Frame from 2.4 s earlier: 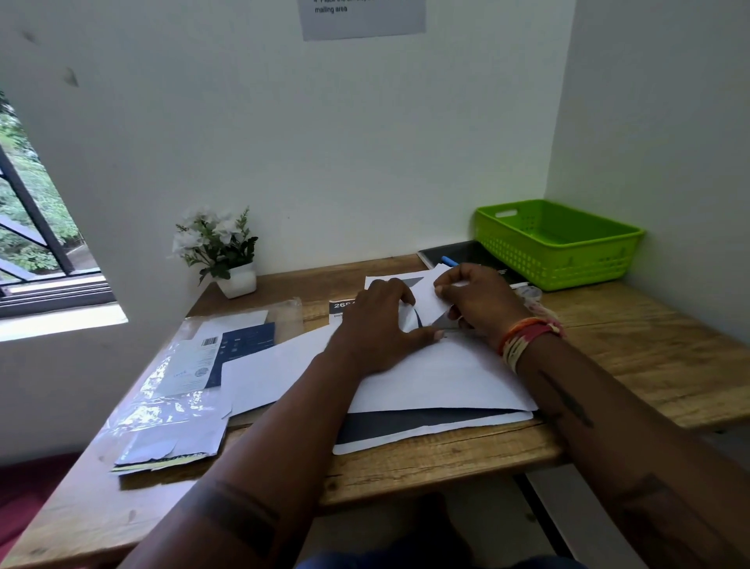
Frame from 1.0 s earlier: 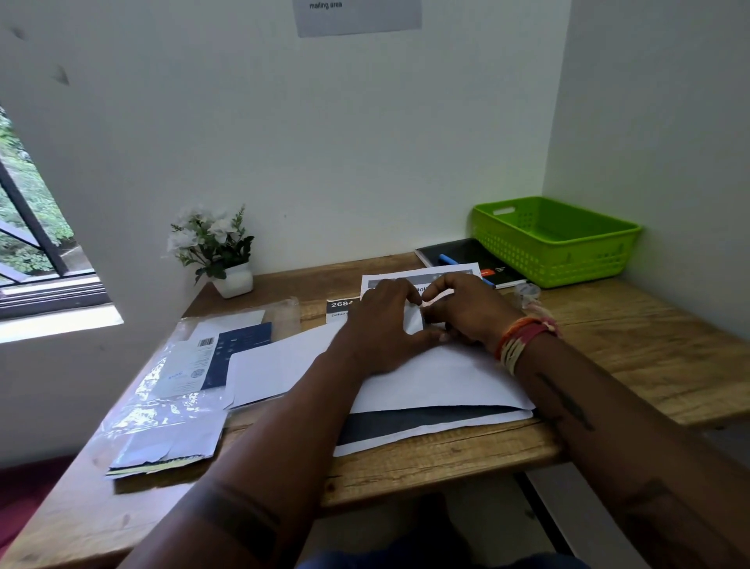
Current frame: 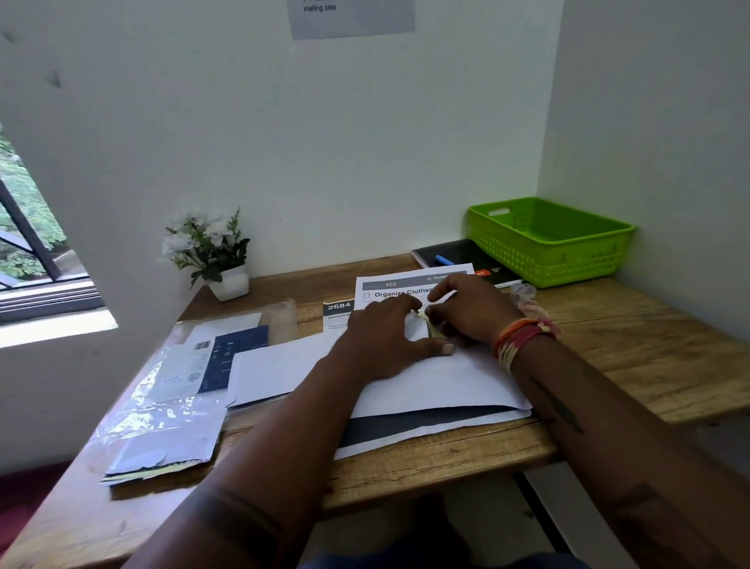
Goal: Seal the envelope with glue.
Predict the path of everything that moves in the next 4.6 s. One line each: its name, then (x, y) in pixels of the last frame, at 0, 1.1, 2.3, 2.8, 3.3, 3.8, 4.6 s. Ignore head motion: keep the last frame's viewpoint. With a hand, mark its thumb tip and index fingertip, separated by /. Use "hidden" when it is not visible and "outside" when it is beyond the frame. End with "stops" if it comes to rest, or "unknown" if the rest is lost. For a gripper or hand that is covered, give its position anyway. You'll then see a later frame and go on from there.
left hand: (455, 345)/(423, 308) (448, 340)/(416, 318) (410, 327)/(410, 306) (413, 326)/(417, 315) (401, 326)/(413, 312) (423, 323)/(417, 319) (409, 309)/(402, 310)
right hand: (428, 310)/(433, 300) (422, 327)/(426, 307) (426, 318)/(421, 322) (417, 327)/(424, 331) (419, 329)/(435, 324) (430, 345)/(445, 338) (439, 346)/(426, 346)

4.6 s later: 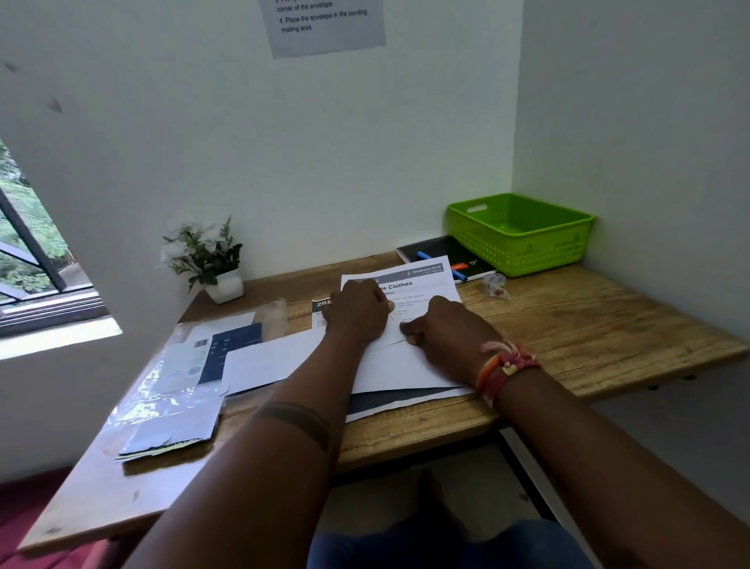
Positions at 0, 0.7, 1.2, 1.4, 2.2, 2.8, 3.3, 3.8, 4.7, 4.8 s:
white envelope: (309, 350) (313, 345) (303, 302) (390, 210) (448, 318) (459, 325) (455, 334) (455, 329) (477, 327) (477, 328)
left hand: (390, 302)/(384, 304) (394, 297)/(386, 307) (381, 230)/(367, 224) (372, 191)/(369, 194) (349, 323)/(344, 331) (353, 330)/(358, 313) (388, 338)/(387, 310) (393, 342)/(385, 315) (468, 292)/(475, 299) (474, 291)/(479, 297)
right hand: (414, 333)/(403, 335) (410, 326)/(419, 340) (405, 270)/(411, 275) (401, 205)/(396, 212) (437, 342)/(402, 302) (400, 347)/(402, 336) (425, 336)/(434, 305) (465, 327)/(479, 301) (539, 286)/(507, 271) (524, 285)/(497, 278)

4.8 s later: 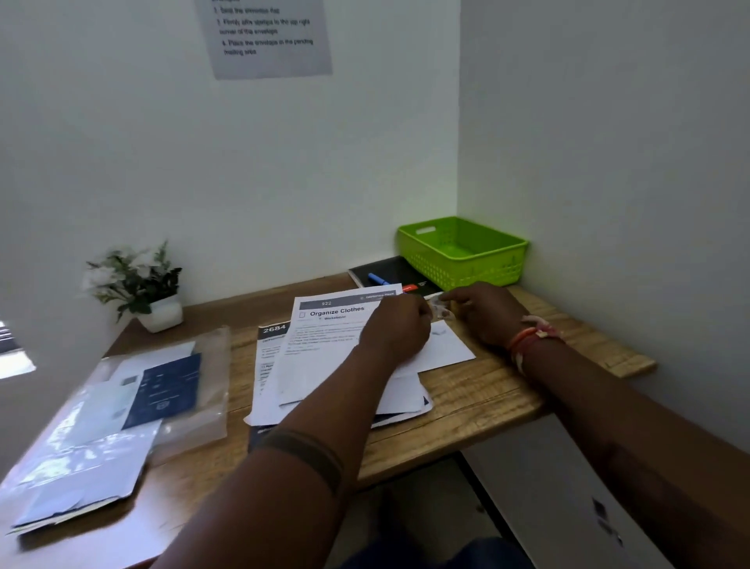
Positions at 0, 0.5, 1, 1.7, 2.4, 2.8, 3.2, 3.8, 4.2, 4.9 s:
small postage stamp: hidden (433, 303) (429, 301) (428, 296) (434, 304) (435, 313) (434, 323) (431, 319) (438, 322) (437, 322)
left hand: (420, 315)/(426, 320) (449, 317)/(430, 300) (419, 301)/(428, 295) (422, 295)/(427, 286) (428, 296)/(421, 284) (417, 296)/(419, 290) (420, 314)/(424, 306) (430, 319)/(427, 311) (419, 309)/(426, 306) (429, 316)/(427, 328)
right hand: (467, 308)/(442, 300) (438, 300)/(437, 301) (439, 302)/(440, 298) (434, 300)/(437, 295) (440, 302)/(443, 292) (440, 314)/(434, 296) (436, 327)/(436, 308) (431, 326)/(433, 303) (442, 325)/(443, 305) (435, 322)/(439, 309)

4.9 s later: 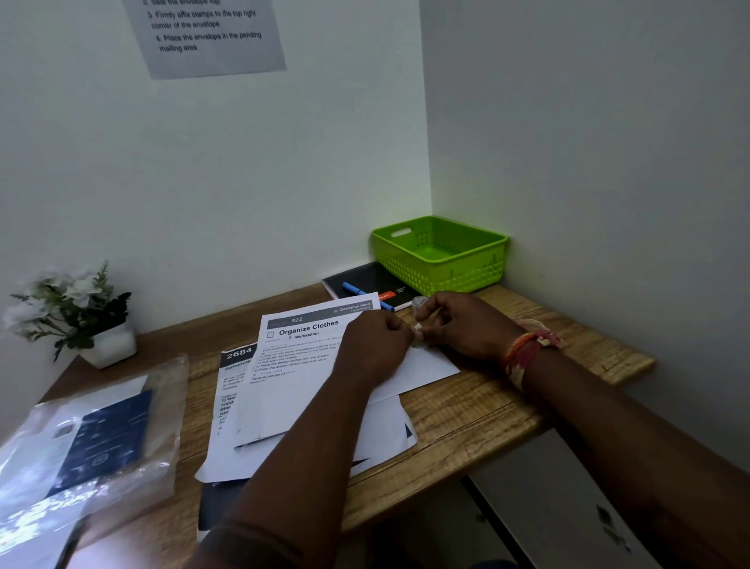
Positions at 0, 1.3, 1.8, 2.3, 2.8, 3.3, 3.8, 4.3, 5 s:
left hand: (407, 326)/(407, 339) (410, 325)/(408, 336) (408, 324)/(407, 334) (412, 326)/(408, 338) (409, 330)/(397, 322) (421, 344)/(402, 328) (405, 331)/(393, 328) (415, 333)/(397, 329) (408, 331)/(396, 333)
right hand: (414, 334)/(418, 318) (417, 340)/(417, 320) (419, 329)/(420, 317) (416, 336)/(423, 323) (415, 346)/(422, 326) (409, 331)/(426, 328) (420, 344)/(423, 325) (415, 333)/(425, 327) (418, 337)/(426, 331)

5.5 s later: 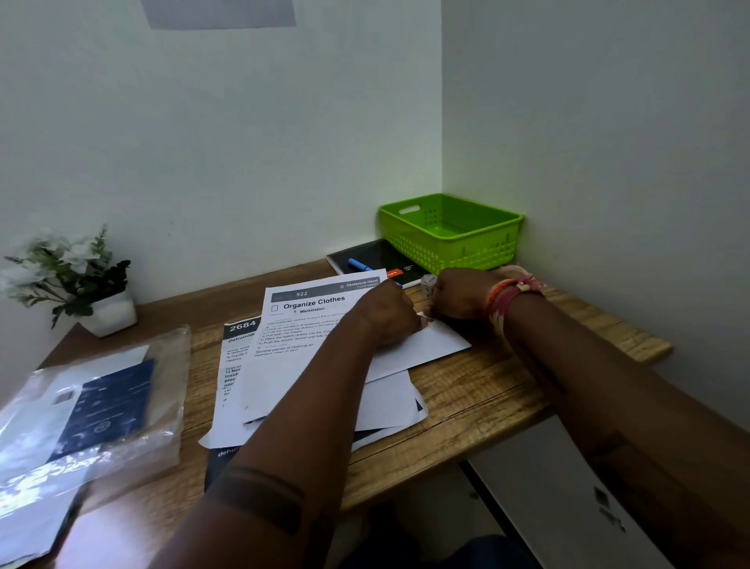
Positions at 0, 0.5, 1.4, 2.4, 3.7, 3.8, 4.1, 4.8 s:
left hand: (423, 315)/(406, 312) (397, 302)/(393, 300) (412, 307)/(415, 309) (416, 297)/(414, 314) (417, 296)/(415, 287) (414, 298)/(413, 288) (421, 297)/(415, 282) (407, 300)/(410, 288)
right hand: (423, 306)/(432, 302) (434, 314)/(435, 303) (434, 317)/(430, 305) (433, 290)/(434, 295) (434, 294)/(439, 307) (433, 299)/(438, 311) (425, 302)/(436, 309) (422, 309)/(438, 313)

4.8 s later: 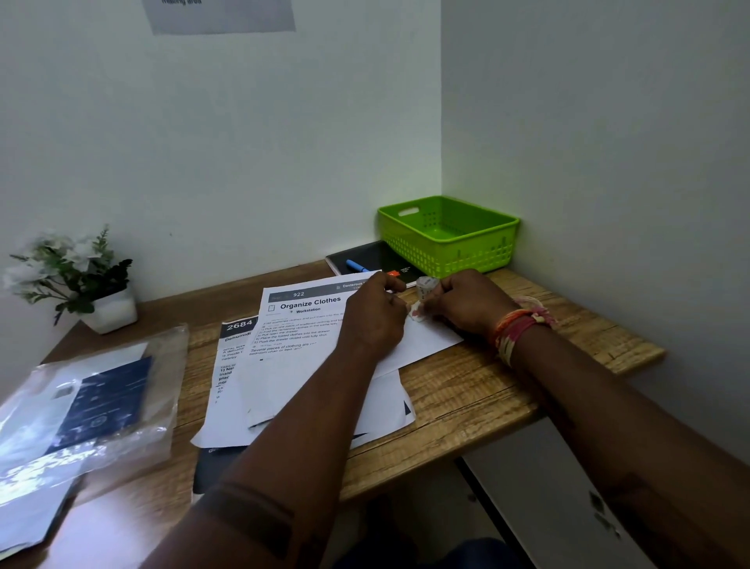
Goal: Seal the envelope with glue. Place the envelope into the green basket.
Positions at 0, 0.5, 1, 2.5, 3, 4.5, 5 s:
white envelope: (412, 337) (412, 337) (417, 339) (413, 336) (415, 339) (474, 225) (474, 225)
left hand: (400, 301)/(403, 289) (399, 301)/(403, 290) (405, 307)/(415, 299) (407, 312)/(399, 300) (415, 313)/(403, 294) (466, 263)/(477, 255) (367, 297)/(361, 306)
right hand: (414, 311)/(431, 315) (416, 313)/(433, 318) (422, 314)/(428, 311) (416, 307)/(442, 308) (419, 297)/(444, 309) (514, 220)/(517, 226) (408, 264)/(410, 292)

